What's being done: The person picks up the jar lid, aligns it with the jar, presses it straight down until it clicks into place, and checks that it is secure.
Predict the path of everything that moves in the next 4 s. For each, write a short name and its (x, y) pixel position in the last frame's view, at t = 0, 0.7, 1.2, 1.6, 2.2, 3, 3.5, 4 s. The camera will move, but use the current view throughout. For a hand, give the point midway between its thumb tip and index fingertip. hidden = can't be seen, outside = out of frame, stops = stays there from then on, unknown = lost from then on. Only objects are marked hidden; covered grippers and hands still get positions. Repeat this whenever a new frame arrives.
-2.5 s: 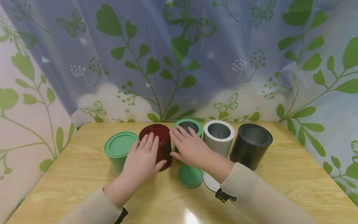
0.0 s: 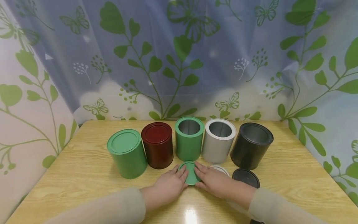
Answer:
green jar lid: (190, 173) (190, 156) (190, 143) (190, 136) (190, 127) stops
left hand: (187, 174) (187, 160) (186, 146) (185, 140) (186, 129) (187, 128) (193, 126) (194, 126)
right hand: (194, 172) (197, 159) (196, 146) (195, 139) (193, 129) (194, 128) (193, 131) (193, 136)

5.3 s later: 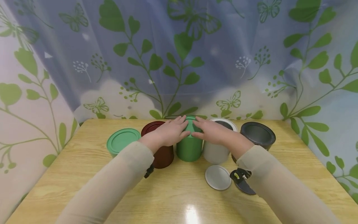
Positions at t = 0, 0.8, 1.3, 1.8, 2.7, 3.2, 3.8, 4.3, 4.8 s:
left hand: (190, 126) (188, 130) (187, 131) (187, 132) (191, 140) (190, 143) (186, 140) (194, 134) (197, 133)
right hand: (191, 127) (193, 130) (195, 132) (194, 134) (195, 137) (196, 140) (198, 137) (198, 137) (196, 133)

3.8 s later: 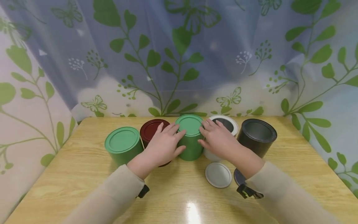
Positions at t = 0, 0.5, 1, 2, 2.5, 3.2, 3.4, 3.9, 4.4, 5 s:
left hand: (186, 138) (194, 132) (197, 131) (191, 132) (190, 132) (192, 134) (194, 141) (201, 159) (207, 168) (213, 173)
right hand: (198, 135) (198, 135) (195, 131) (193, 135) (193, 138) (199, 138) (202, 144) (210, 157) (216, 170) (219, 175)

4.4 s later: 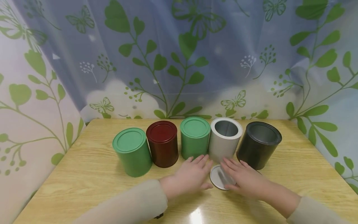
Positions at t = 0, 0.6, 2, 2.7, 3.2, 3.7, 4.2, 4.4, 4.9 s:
white jar lid: (223, 177) (223, 177) (223, 161) (225, 141) (227, 131) (227, 128) stops
left hand: (211, 169) (217, 175) (219, 161) (221, 143) (223, 132) (225, 126) stops
right hand: (220, 172) (223, 177) (223, 163) (227, 144) (227, 135) (227, 130) stops

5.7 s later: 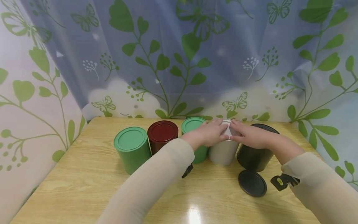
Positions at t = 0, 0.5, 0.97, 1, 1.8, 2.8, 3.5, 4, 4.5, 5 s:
left hand: (226, 129) (222, 132) (222, 134) (222, 134) (232, 134) (227, 134) (226, 139) (228, 137) (230, 134) (229, 134)
right hand: (227, 128) (228, 133) (231, 136) (231, 136) (230, 136) (228, 134) (229, 135) (229, 136) (226, 133) (226, 133)

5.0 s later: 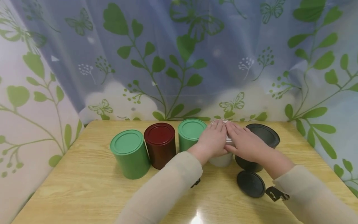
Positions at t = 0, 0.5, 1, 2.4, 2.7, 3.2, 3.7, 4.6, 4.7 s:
right hand: (223, 133) (223, 134) (225, 135) (225, 143) (226, 145) (234, 161) (242, 179) (247, 186) (247, 186)

